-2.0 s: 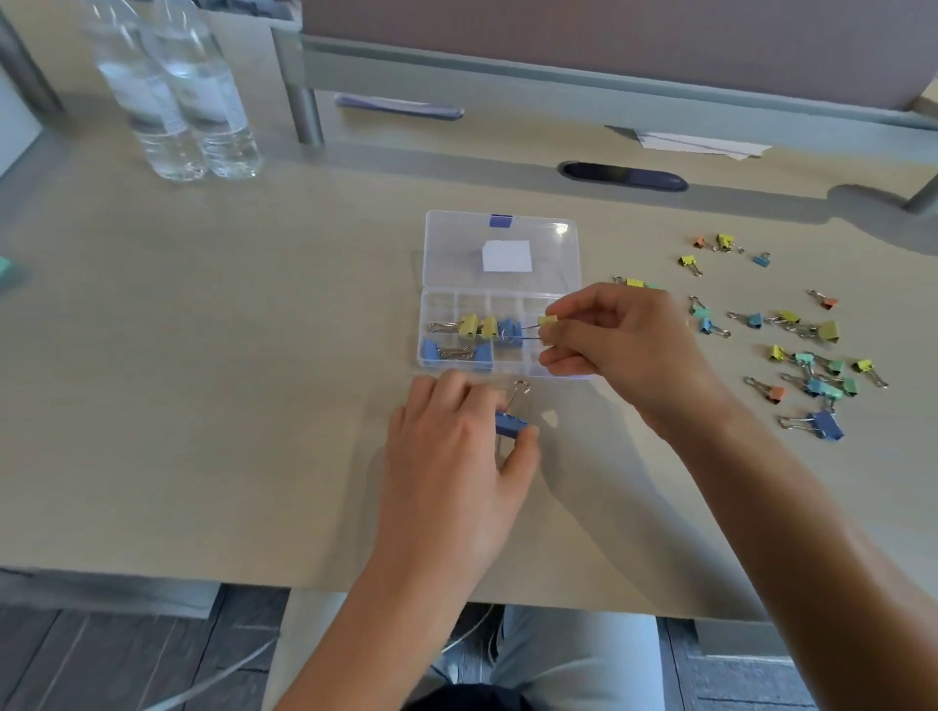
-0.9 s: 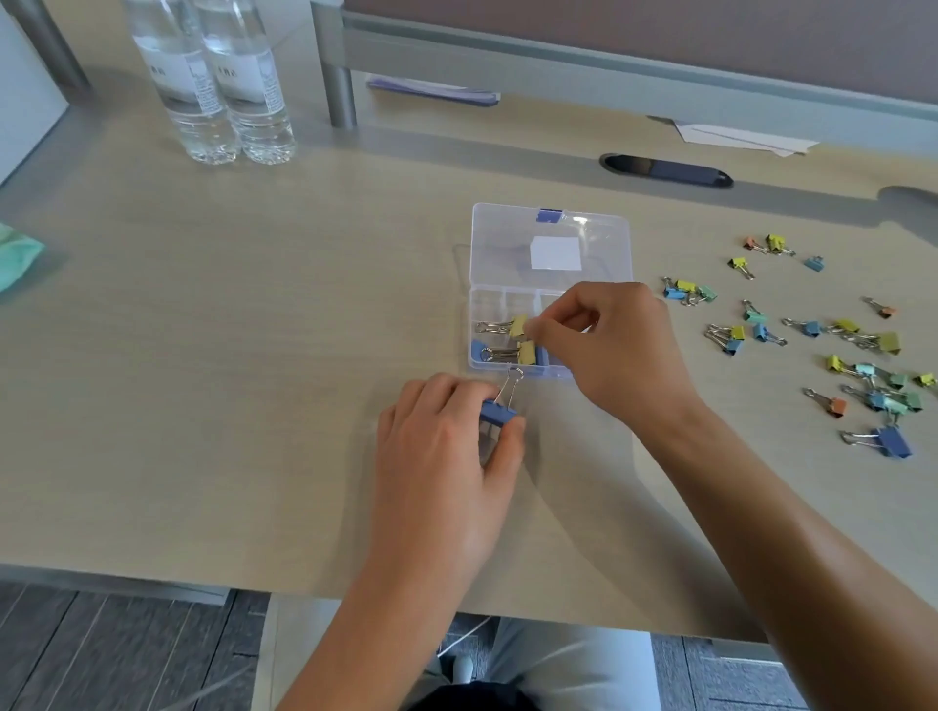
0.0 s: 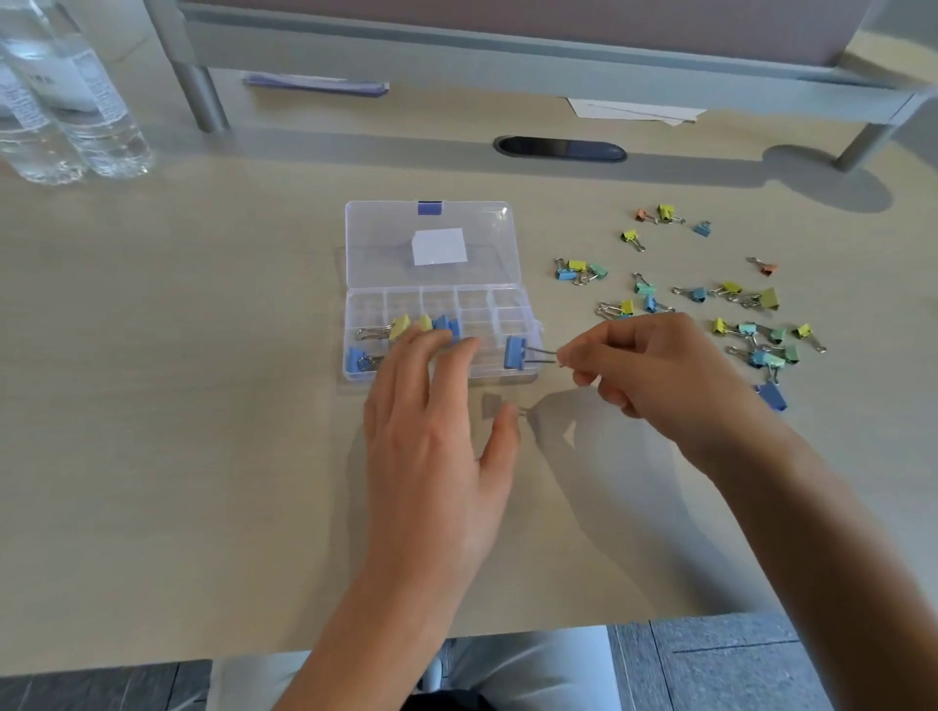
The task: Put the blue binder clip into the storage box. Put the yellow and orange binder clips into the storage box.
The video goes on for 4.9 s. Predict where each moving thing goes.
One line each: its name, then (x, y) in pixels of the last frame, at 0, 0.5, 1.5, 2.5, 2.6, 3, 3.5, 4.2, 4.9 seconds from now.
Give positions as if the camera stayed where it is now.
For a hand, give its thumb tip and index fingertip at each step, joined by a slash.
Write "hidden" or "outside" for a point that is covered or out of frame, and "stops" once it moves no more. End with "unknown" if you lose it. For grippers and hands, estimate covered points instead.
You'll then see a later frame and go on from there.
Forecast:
large blue binder clip: (514, 353) (478, 355) stops
large yellow binder clip: (767, 299) (767, 299) (767, 299) (768, 303) (775, 299) (805, 265) (794, 277) (878, 357) (883, 359)
left hand: (500, 404)/(474, 349) (503, 426)/(457, 355) (777, 396)/(712, 362) (730, 236)/(733, 226) (734, 240)/(738, 233) (722, 161)/(709, 172) (665, 227)/(669, 224) (742, 349)/(754, 324) (795, 413)/(786, 385)
right hand: (569, 347)/(563, 365) (513, 344)/(527, 355) (804, 359)/(817, 381) (771, 311)/(770, 288) (770, 305)/(777, 289) (799, 269)/(803, 259) (784, 279)/(790, 262) (875, 357)/(874, 349) (872, 362)/(878, 353)

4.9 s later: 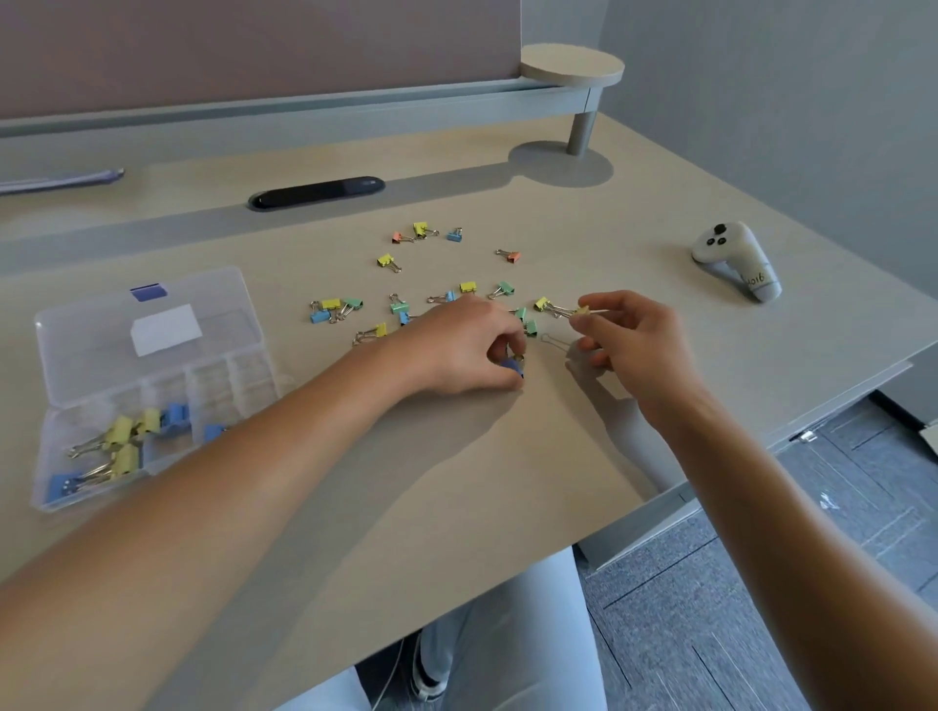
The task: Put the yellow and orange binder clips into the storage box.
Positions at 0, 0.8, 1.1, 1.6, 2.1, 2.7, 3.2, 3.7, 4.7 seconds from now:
large yellow binder clip: (580, 314) (491, 320) (382, 347) (276, 384) (272, 405) stops
large blue binder clip: (511, 365) (402, 332) (316, 428) (238, 483) (247, 483) (226, 477) (205, 479) (260, 401) (254, 413)
left hand: (525, 382)/(520, 358) (406, 333)/(411, 313) (318, 437)/(326, 400) (224, 501)/(234, 469) (235, 503)/(237, 462) (229, 487)/(228, 449) (222, 488)/(151, 421) (220, 498)/(160, 445) (289, 465)/(262, 418)
right hand: (575, 318)/(579, 309) (499, 339)/(484, 312) (381, 347)/(372, 330) (265, 383)/(270, 376) (246, 386)/(258, 395) (275, 379)/(251, 390) (220, 446)/(218, 443) (266, 386)/(252, 386) (349, 358)/(325, 364)

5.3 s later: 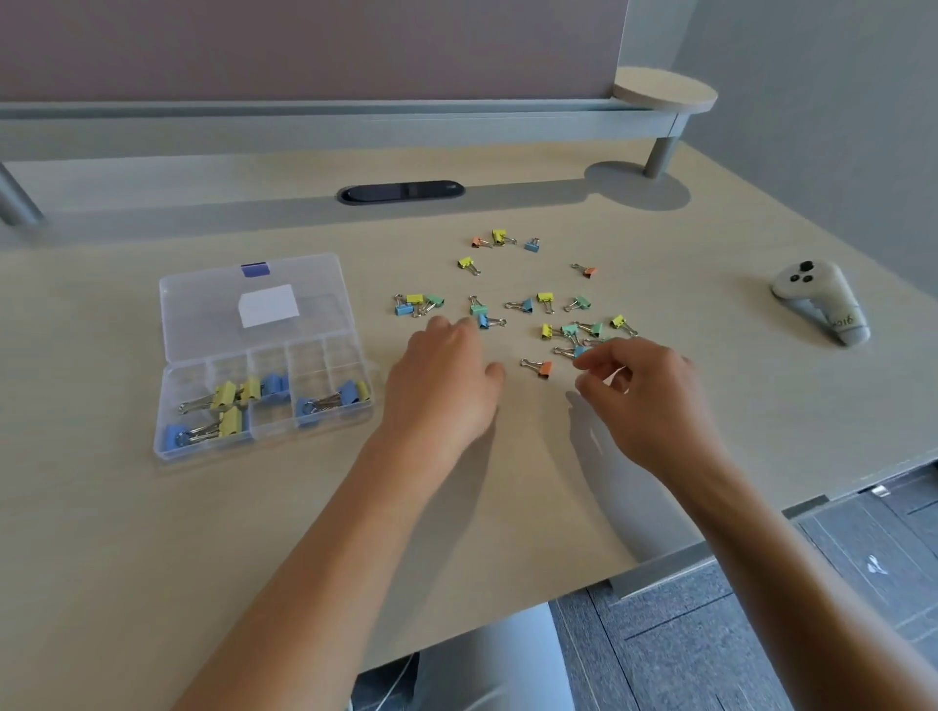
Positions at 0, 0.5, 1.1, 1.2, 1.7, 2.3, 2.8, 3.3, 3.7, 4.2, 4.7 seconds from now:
orange binder clip: (545, 369) (545, 368) (539, 355) (544, 347) (419, 346) (294, 386) (286, 400) (279, 413) stops
small yellow binder clip: hidden (463, 330) hidden hidden hidden (327, 495) (319, 491) stops
small blue binder clip: hidden (462, 339) hidden hidden hidden (313, 522) hidden hidden hidden hidden (314, 523)
left hand: (489, 357)/(471, 339) (447, 342)/(458, 317) (467, 345)/(453, 335) (479, 359)/(466, 351) (436, 494)/(412, 478) (327, 525)/(312, 483) (303, 492)/(261, 439) (303, 497)/(271, 440) (304, 496)/(277, 451) (304, 496)/(276, 447) (287, 488)/(266, 432)
right hand: (587, 377)/(575, 366) (552, 362)/(551, 357) (543, 360)/(542, 361) (546, 351)/(545, 351) (425, 352)/(418, 340) (301, 379)/(292, 379) (288, 380)/(287, 382) (276, 388)/(277, 399) (284, 396)/(275, 406) (276, 402)/(283, 395) (290, 384)/(303, 387)

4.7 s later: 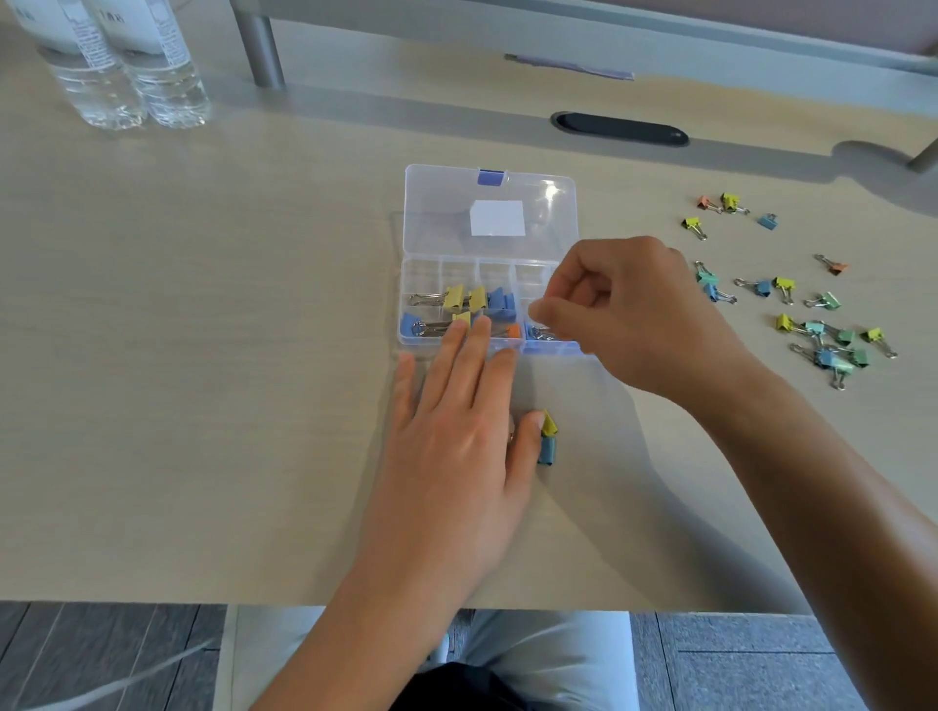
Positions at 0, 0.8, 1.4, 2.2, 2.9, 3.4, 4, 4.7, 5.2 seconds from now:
small yellow binder clip: (548, 425) (545, 420) (559, 360) (515, 324) stops
small blue binder clip: (547, 450) (548, 450) (516, 431) hidden hidden (504, 380) (496, 388) hidden hidden
left hand: (531, 407)/(509, 345) (553, 463)/(523, 437) (507, 444)/(503, 428) (510, 414)/(507, 406) (510, 424)/(516, 410) (513, 386)/(513, 353) (498, 396)/(486, 334) (496, 411)/(477, 343) (493, 411)/(474, 343)
right hand: (542, 303)/(556, 310) (553, 423)/(544, 415) (560, 366)/(560, 357) (514, 304)/(517, 311) (508, 316)/(514, 318) (550, 322)/(544, 325) (523, 312)/(506, 306) (497, 314)/(495, 325) (511, 312)/(496, 322)

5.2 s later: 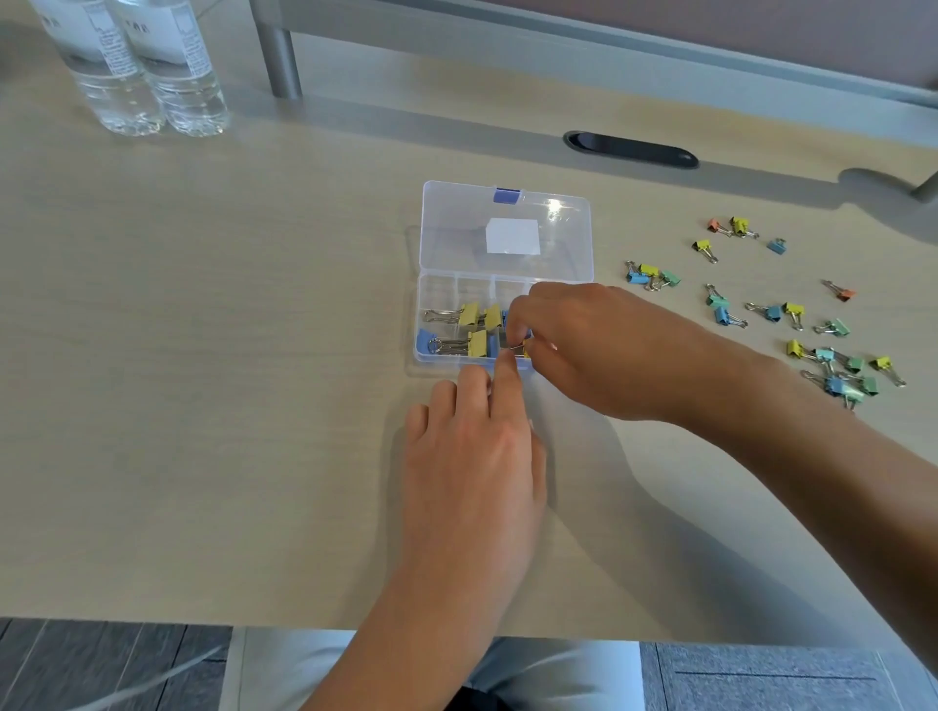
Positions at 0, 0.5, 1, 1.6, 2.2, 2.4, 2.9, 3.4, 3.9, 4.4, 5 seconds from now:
small blue binder clip: hidden hidden hidden hidden (515, 410) (522, 399) (554, 404) (555, 366) (528, 326) (527, 329) (525, 341)
left hand: (508, 431)/(491, 363) (510, 431)/(491, 363) (510, 433)/(493, 364) (513, 432)/(494, 362) (524, 414)/(500, 339) (534, 404)/(490, 310) (563, 414)/(528, 314) (528, 392)/(521, 337) (544, 402)/(496, 321) (550, 403)/(493, 330) (559, 408)/(504, 336)
right hand: (529, 333)/(513, 342) (521, 325)/(518, 344) (522, 322)/(504, 336) (522, 325)/(502, 337) (558, 313)/(542, 325) (551, 361)/(552, 361) (561, 398)/(554, 387) (567, 359)/(562, 358) (546, 324)/(537, 319) (541, 327)/(533, 321) (563, 310)/(556, 311)

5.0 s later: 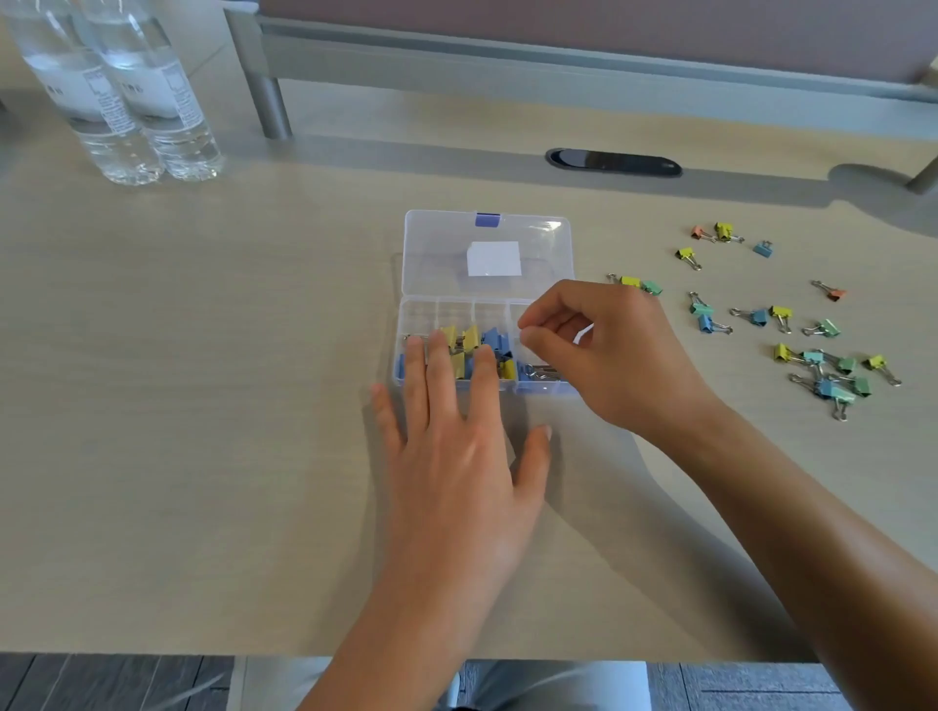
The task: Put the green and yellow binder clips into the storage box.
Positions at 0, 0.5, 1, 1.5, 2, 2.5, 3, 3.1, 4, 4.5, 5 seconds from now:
green binder clip: (860, 386) (860, 386) (860, 386) (855, 390) (897, 397) outside (884, 374) (833, 362) (470, 290) (433, 305) (459, 338)
small yellow binder clip: (781, 352) (781, 352) (781, 352) (798, 349) (815, 347) (797, 360) (775, 375) (740, 375) (407, 371) (402, 357) (421, 395)
clear plastic storage box: (487, 301) (487, 301) (487, 301) (487, 301) (487, 301) (487, 301) (487, 301) (487, 301) (487, 301) (488, 303) (510, 333)
left hand: (532, 427)/(477, 358) (786, 451)/(724, 381) (785, 376)/(779, 356) (783, 343)/(788, 342) (832, 341)/(808, 338) (831, 348)/(821, 345) (782, 367)/(771, 353) (733, 376)/(734, 355) (399, 381)/(413, 350) (395, 358)/(409, 332) (413, 399)/(432, 370)
right hand: (533, 329)/(526, 331) (832, 427)/(822, 435) (887, 411)/(892, 393) (868, 397)/(862, 382) (896, 399)/(903, 398) outside (880, 391)/(883, 373) (830, 378)/(833, 361) (471, 283)/(471, 280) (433, 284)/(432, 288) (464, 318)/(460, 322)

